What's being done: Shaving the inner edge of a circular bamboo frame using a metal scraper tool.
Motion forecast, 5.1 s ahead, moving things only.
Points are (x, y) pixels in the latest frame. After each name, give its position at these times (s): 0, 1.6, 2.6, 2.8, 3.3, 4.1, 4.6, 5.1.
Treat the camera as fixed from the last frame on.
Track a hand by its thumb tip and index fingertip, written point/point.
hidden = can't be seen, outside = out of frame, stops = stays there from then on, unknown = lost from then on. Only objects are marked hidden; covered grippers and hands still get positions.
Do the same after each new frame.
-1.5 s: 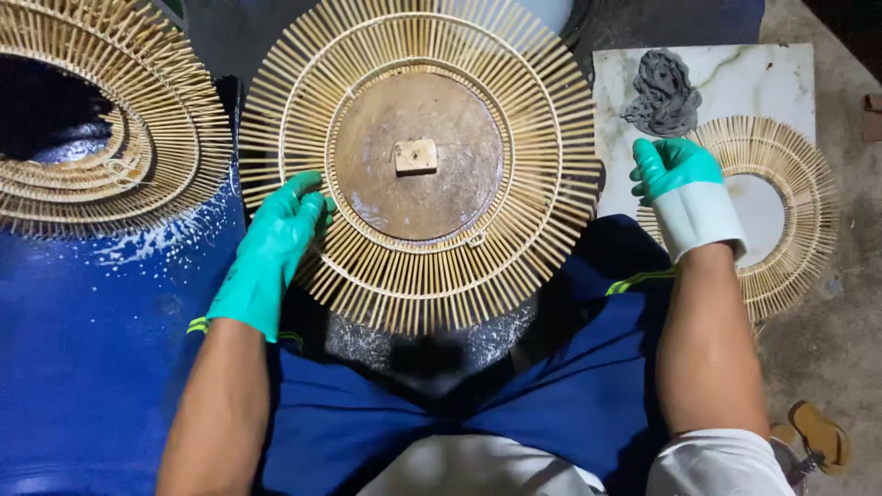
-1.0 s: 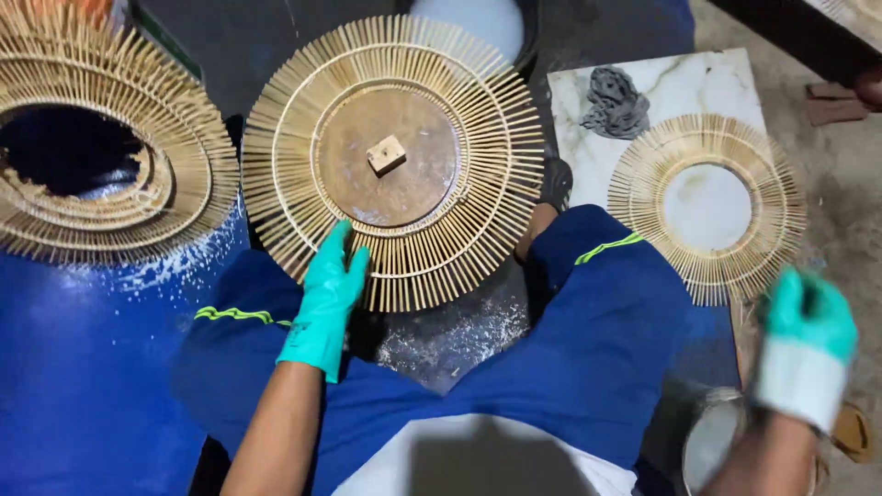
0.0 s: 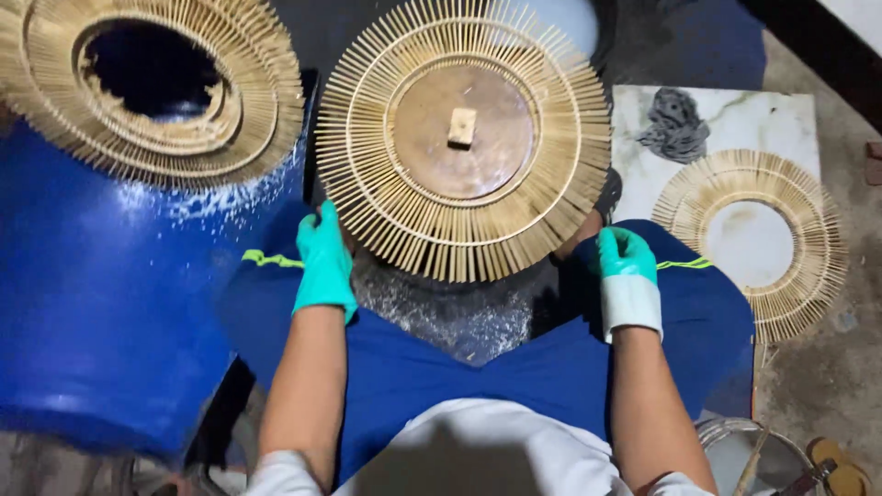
round spoked bamboo frame with wooden center disc: (463, 131) (453, 130) (453, 130) (453, 130) (453, 130) (453, 130) (424, 115) (424, 115)
long dark metal scraper blade: (805, 481) (805, 481) (785, 474) outside (531, 231) (515, 148) (620, 122) (642, 132)
thin bamboo stick: (751, 463) (751, 463) (782, 451) (865, 409) (504, 234) (486, 142) (571, 127) (627, 155)
left hand: (323, 202)/(317, 208) (317, 199)/(293, 193) (256, 169)/(241, 146) (339, 172)/(321, 136) (461, 195)/(463, 169) (456, 138)/(473, 129) (434, 181)/(397, 126) (431, 172)/(392, 115)
right hand: (603, 234)/(604, 233) (698, 263)/(699, 247) (749, 461)/(742, 464) (818, 436)/(812, 440) (542, 255)/(560, 242) (538, 171)/(534, 158) (592, 153)/(596, 146) (622, 164)/(630, 167)

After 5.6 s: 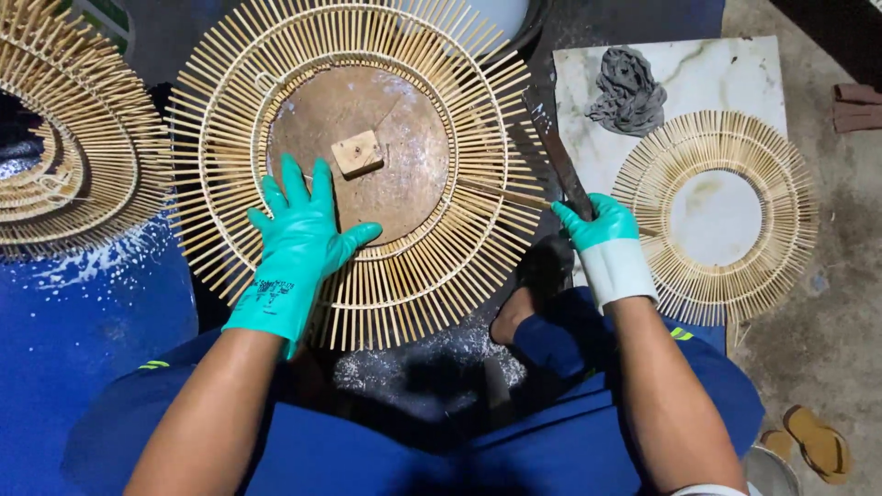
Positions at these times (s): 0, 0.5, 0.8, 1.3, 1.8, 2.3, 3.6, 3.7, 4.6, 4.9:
round spoked bamboo frame with wooden center disc: (357, 157) (359, 154) (370, 148) (373, 151) (375, 155) (375, 160) (375, 180) (376, 188) (373, 180) (372, 165)
long dark metal scraper blade: (572, 190) (589, 186) (593, 297) (557, 378) (560, 365) (608, 180) (542, 332) (545, 318) (622, 209) (617, 189)
thin bamboo stick: (554, 207) (557, 191) (559, 260) (557, 297) (555, 315) (580, 208) (547, 330) (548, 318) (590, 213) (587, 204)
left hand: (378, 233)/(318, 160) (378, 232)/(322, 157) (388, 228)/(333, 151) (395, 226)/(333, 148) (382, 229)/(342, 147) (388, 227)/(327, 150) (390, 239)/(339, 162) (389, 244)/(337, 164) (375, 235)/(341, 170) (388, 228)/(344, 152)
right hand: (556, 208)/(567, 211) (571, 203)/(577, 208) (592, 294)/(574, 277) (554, 322)/(527, 309) (563, 312)/(542, 314) (576, 208)/(605, 217) (556, 317)/(532, 325) (556, 316)/(537, 314) (596, 201)/(612, 220) (583, 195)/(613, 200)

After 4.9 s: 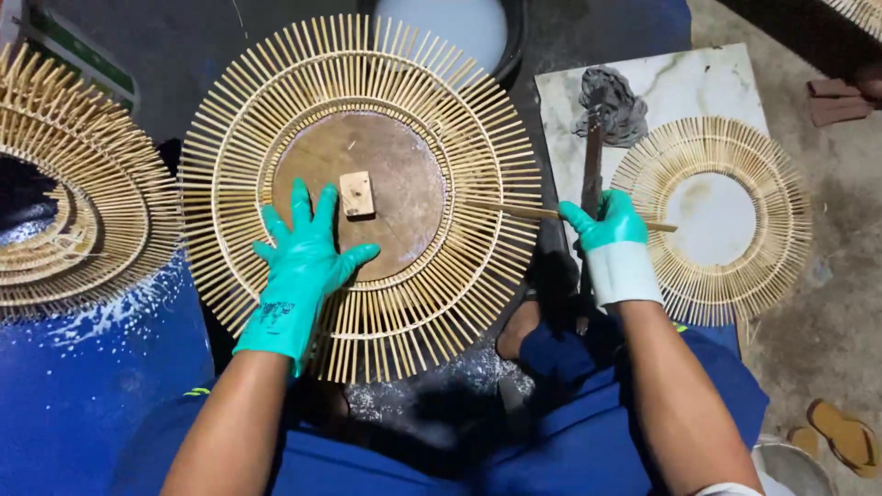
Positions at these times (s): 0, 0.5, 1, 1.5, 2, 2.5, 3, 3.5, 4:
long dark metal scraper blade: (591, 200) (577, 214) (540, 390) (544, 387) (628, 230) (576, 219) (598, 207) (582, 203) (662, 325)
thin bamboo stick: (565, 216) (550, 221) (529, 368) (533, 353) (574, 234) (547, 227) (574, 213) (559, 219) (476, 301)
left hand: (376, 255)/(328, 187) (379, 256)/(327, 189) (382, 245)/(316, 192) (377, 254)/(326, 191) (374, 255)/(329, 194) (370, 259)/(326, 185) (364, 254)/(320, 187) (371, 257)/(319, 187) (433, 254)/(400, 214)
right hand: (560, 208)/(589, 210) (559, 214)/(582, 197) (532, 341)/(518, 332) (542, 335)/(528, 320) (584, 235)/(623, 204) (547, 220)/(573, 209) (566, 206)/(591, 203) (562, 211)/(587, 205) (520, 285)/(509, 267)

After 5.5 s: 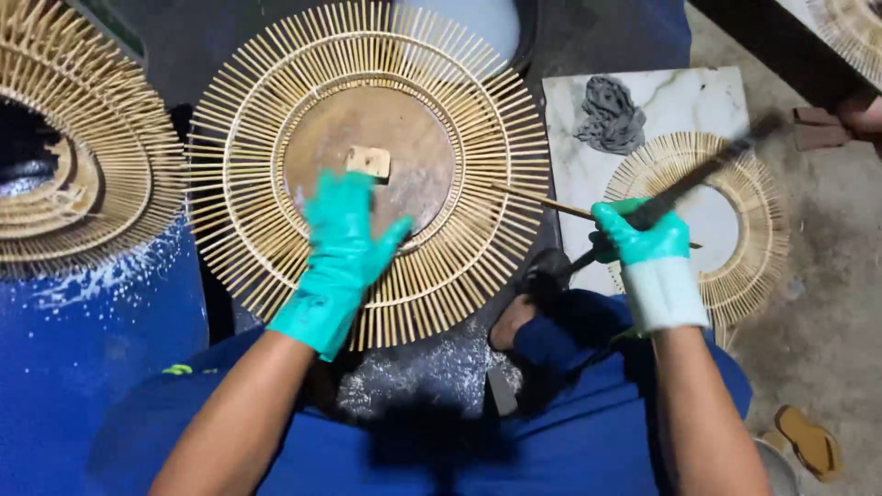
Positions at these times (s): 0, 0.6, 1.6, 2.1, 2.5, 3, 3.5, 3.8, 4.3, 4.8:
long dark metal scraper blade: (661, 204) (594, 200) (588, 205) (684, 246) (673, 235) (621, 194) (599, 196) (624, 194) (594, 195) (584, 314)
thin bamboo stick: (593, 216) (550, 228) (547, 227) (517, 241) (532, 235) (573, 213) (556, 213) (575, 212) (557, 213) (565, 248)
left hand: (411, 231)/(370, 187) (394, 228)/(330, 154) (386, 232)/(331, 148) (392, 232)/(336, 150) (376, 238)/(343, 150) (396, 232)/(344, 146) (390, 234)/(348, 140) (374, 235)/(350, 148) (389, 229)/(336, 146) (392, 225)/(334, 147)
right hand: (598, 209)/(605, 203) (551, 220)/(574, 226) (550, 222)/(574, 229) (551, 224)/(551, 218) (581, 227)/(586, 223) (571, 207)/(593, 213) (554, 212)/(581, 216) (572, 208)/(594, 213) (552, 212)/(579, 214) (574, 261)/(554, 268)

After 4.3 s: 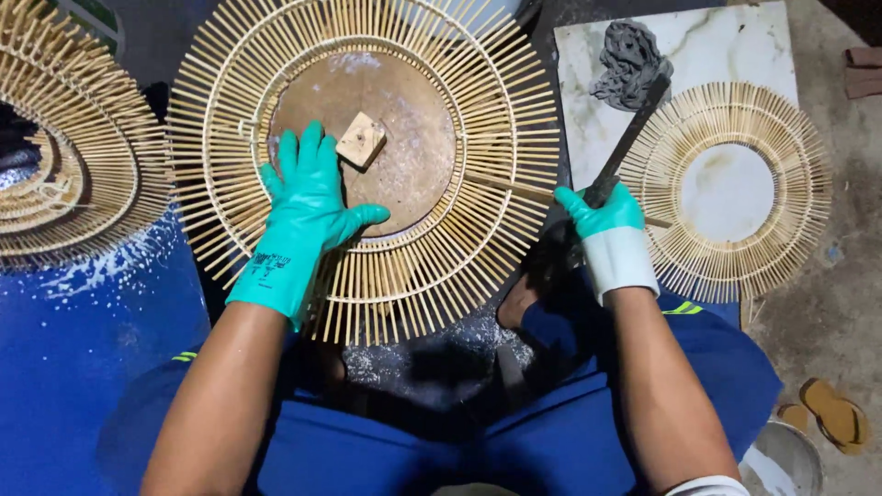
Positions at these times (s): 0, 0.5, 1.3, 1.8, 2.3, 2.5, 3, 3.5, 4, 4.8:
round spoked bamboo frame with wooden center disc: (361, 143) (359, 138) (364, 141) (363, 144) (363, 151) (361, 150) (358, 142) (362, 156) (364, 161) (356, 156)
long dark metal scraper blade: (606, 176) (590, 314) (558, 347) (654, 184) (599, 182) (606, 220) (560, 350) (560, 334) (570, 325) (593, 171)
thin bamboo stick: (565, 197) (570, 242) (564, 282) (590, 189) (563, 192) (567, 203) (537, 294) (537, 310) (543, 308) (564, 191)
right hand: (560, 196)/(590, 198) (580, 256)/(558, 263) (550, 294)/(526, 279) (608, 194)/(669, 145) (566, 187)/(622, 138) (587, 202)/(615, 170) (554, 295)/(538, 285) (549, 274)/(533, 274) (567, 279)/(565, 256) (564, 185)/(591, 177)

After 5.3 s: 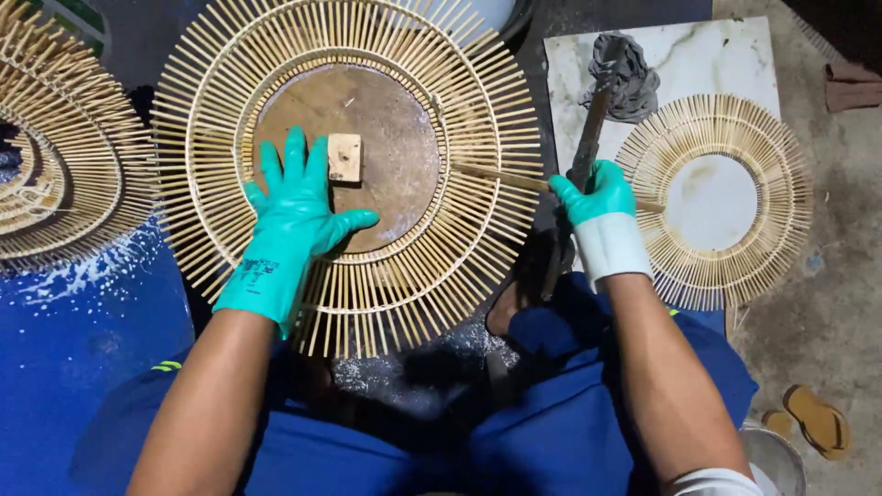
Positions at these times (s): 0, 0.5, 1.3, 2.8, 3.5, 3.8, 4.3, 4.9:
long dark metal scraper blade: (579, 179) (601, 160) (588, 163) (591, 177) (684, 198) (667, 195) (610, 178) (613, 177)
thin bamboo stick: (554, 187) (578, 187) (567, 183) (556, 201) (521, 220) (496, 263) (568, 202) (573, 198)
left hand: (374, 226)/(319, 137) (364, 220)/(318, 144) (375, 230)/(303, 142) (369, 240)/(306, 153) (367, 237)/(300, 152) (363, 236)/(301, 146) (374, 240)/(312, 150) (356, 245)/(319, 160)
right hand: (556, 180)/(580, 178) (570, 180)/(588, 178) (567, 178)/(585, 176) (553, 195)/(578, 202) (569, 194)/(572, 185) (569, 206)/(569, 199) (567, 194)/(588, 200) (565, 192)/(582, 200)

